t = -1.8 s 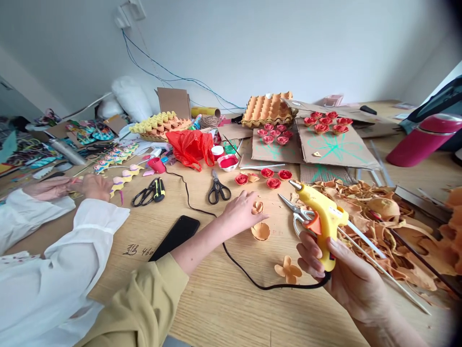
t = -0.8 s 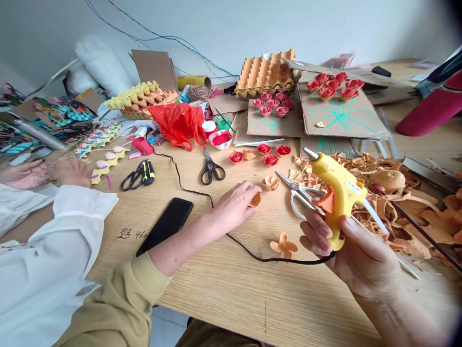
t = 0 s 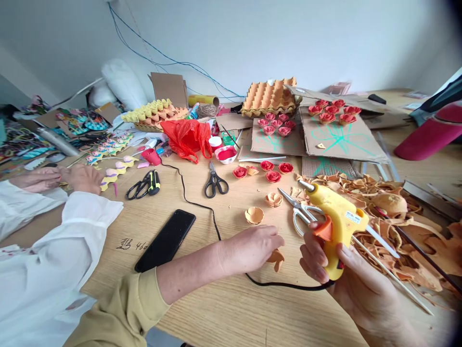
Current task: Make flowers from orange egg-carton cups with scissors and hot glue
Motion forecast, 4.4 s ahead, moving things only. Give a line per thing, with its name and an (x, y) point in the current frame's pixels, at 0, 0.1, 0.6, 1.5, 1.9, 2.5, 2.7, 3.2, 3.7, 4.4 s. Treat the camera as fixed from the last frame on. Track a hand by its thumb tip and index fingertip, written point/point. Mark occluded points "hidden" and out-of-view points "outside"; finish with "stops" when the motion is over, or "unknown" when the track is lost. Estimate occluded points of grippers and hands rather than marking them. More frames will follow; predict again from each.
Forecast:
yellow hot glue gun: (336, 216) (336, 213) (342, 214) (345, 224) (345, 220) (328, 227) (319, 228) (313, 234) (317, 232) (312, 236)
orange four-petal carton piece: (276, 258) (275, 255) (277, 253) (277, 253) (280, 257) (278, 242) (278, 237) stops
left hand: (270, 249)/(276, 256) (271, 245)/(277, 249) (252, 173)/(256, 166) (274, 244)/(281, 229) (277, 264)/(283, 255) (280, 255)/(286, 238) (285, 253)/(288, 228) (287, 251)/(283, 226) (281, 233)/(275, 231) (282, 235)/(271, 231)
right hand: (339, 245)/(316, 234) (339, 242)/(316, 234) (340, 238)/(323, 238) (338, 250)/(320, 234) (330, 245)/(320, 228) (298, 244)/(301, 234) (290, 245)/(292, 241) (288, 251)/(293, 264) (291, 245)/(293, 249) (287, 246)/(290, 249)

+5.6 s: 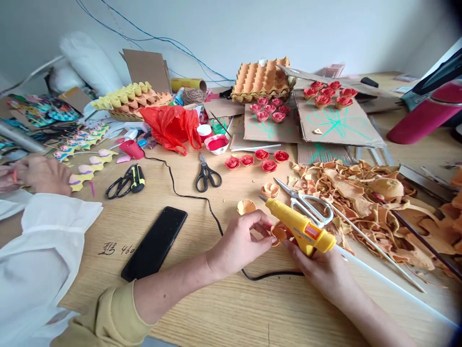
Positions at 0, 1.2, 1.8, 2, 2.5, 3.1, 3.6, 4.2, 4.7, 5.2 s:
yellow hot glue gun: (301, 228) (296, 229) (297, 230) (296, 230) (296, 231) (295, 232) (297, 230) (298, 230) (315, 225) (318, 239)
orange four-petal carton piece: (278, 233) (277, 241) (278, 240) (277, 240) (277, 240) (277, 240) (277, 241) (276, 240) (276, 238) (261, 215)
left hand: (278, 240)/(275, 232) (275, 248)/(279, 240) (275, 244)/(276, 246) (274, 243)/(278, 245) (274, 244)/(275, 243) (272, 243)/(273, 247) (276, 247)/(275, 244) (274, 249)/(277, 246) (272, 247)/(276, 245) (262, 220)/(260, 218)
right hand: (284, 241)/(282, 237) (281, 240)/(280, 238) (281, 242)/(278, 237) (281, 242)/(278, 237) (281, 243)/(281, 242) (281, 242)/(280, 242) (279, 242)/(279, 236) (281, 243)/(279, 238) (292, 235)/(291, 234) (298, 247)/(291, 246)

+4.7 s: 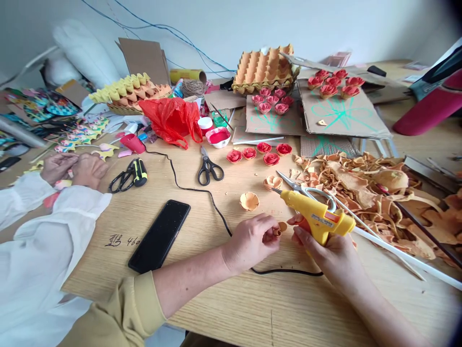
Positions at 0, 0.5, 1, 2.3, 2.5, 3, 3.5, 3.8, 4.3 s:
yellow hot glue gun: (318, 216) (320, 230) (312, 228) (309, 233) stops
orange four-petal carton piece: (279, 229) (264, 207) stops
left hand: (274, 239)/(278, 237) (265, 212)/(263, 210) (259, 210)/(260, 205) (259, 209)/(262, 206) stops
right hand: (295, 226)/(294, 226) (301, 237)/(294, 237) (301, 242)/(293, 243) (297, 240)/(303, 250) (299, 242)/(301, 249) (300, 242)/(303, 251) (297, 241)/(303, 251) (298, 241)/(303, 249) (298, 240)/(305, 246)

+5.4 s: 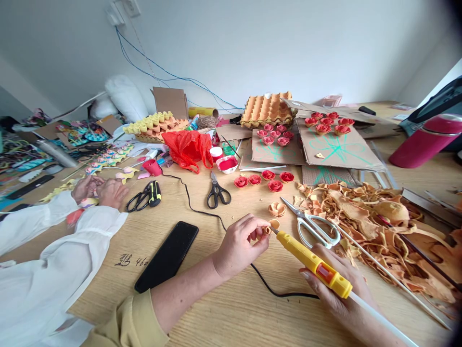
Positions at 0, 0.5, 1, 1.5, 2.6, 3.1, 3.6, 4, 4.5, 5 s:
yellow hot glue gun: (313, 263) (315, 263) (315, 263) (316, 255) (317, 256) (332, 251) (313, 250) (300, 249) (282, 231) (281, 233)
orange four-petal carton piece: (269, 228) (269, 229) (269, 228) (269, 227) (267, 225) (270, 230) (321, 328) (318, 319) (302, 278) (302, 282)
left hand: (265, 232)/(270, 230) (264, 234)/(270, 229) (264, 233)/(270, 229) (263, 232)/(269, 229) (263, 231)/(268, 228) (269, 234)/(273, 231) (313, 336)/(317, 324) (307, 324)/(318, 321) (298, 285)/(303, 279) (301, 289)/(304, 285)
right hand: (305, 270)/(312, 279) (305, 270)/(309, 280) (304, 270)/(307, 277) (305, 266)/(302, 261) (305, 264)/(298, 265) (320, 262)/(301, 253) unknown

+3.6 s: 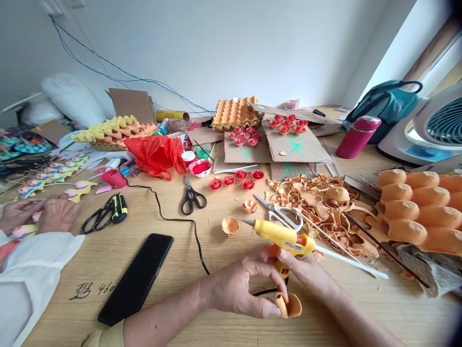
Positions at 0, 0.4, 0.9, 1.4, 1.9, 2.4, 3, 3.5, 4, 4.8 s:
yellow hot glue gun: (279, 238) (268, 240) (254, 227) (253, 228) (258, 225) (259, 227) (272, 233) (297, 227) (290, 236) (288, 237)
orange four-petal carton piece: (288, 306) (286, 299) (272, 266) (273, 269) (273, 268) (276, 274) (286, 296) (243, 221) (233, 222) (233, 223)
left hand: (282, 315)/(285, 303) (279, 306)/(286, 300) (270, 273)/(273, 266) (272, 276)/(274, 271) (272, 273)/(274, 268) (274, 282)/(279, 273) (282, 308)/(286, 293) (245, 228)/(244, 224) (238, 224)/(239, 217) (240, 226)/(241, 219)

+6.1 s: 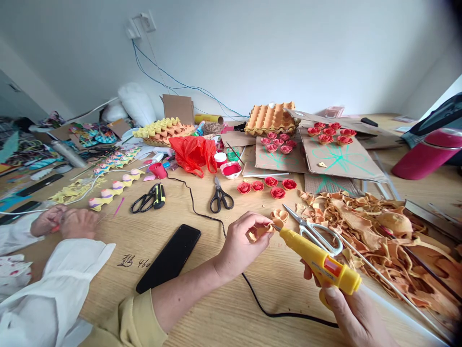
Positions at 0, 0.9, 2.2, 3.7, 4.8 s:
yellow hot glue gun: (320, 262) (323, 263) (326, 260) (325, 252) (325, 257)
orange four-petal carton piece: (263, 229) (264, 230) (264, 226) (275, 267) (273, 262)
left hand: (270, 233)/(272, 227) (270, 234)/(273, 227) (265, 230)/(268, 223) (273, 274)/(276, 272) (272, 270)/(273, 270)
right hand: (322, 289)/(307, 272) (322, 288)/(305, 272) (328, 276)/(306, 264) (329, 257)/(315, 258) (319, 263)/(322, 271)

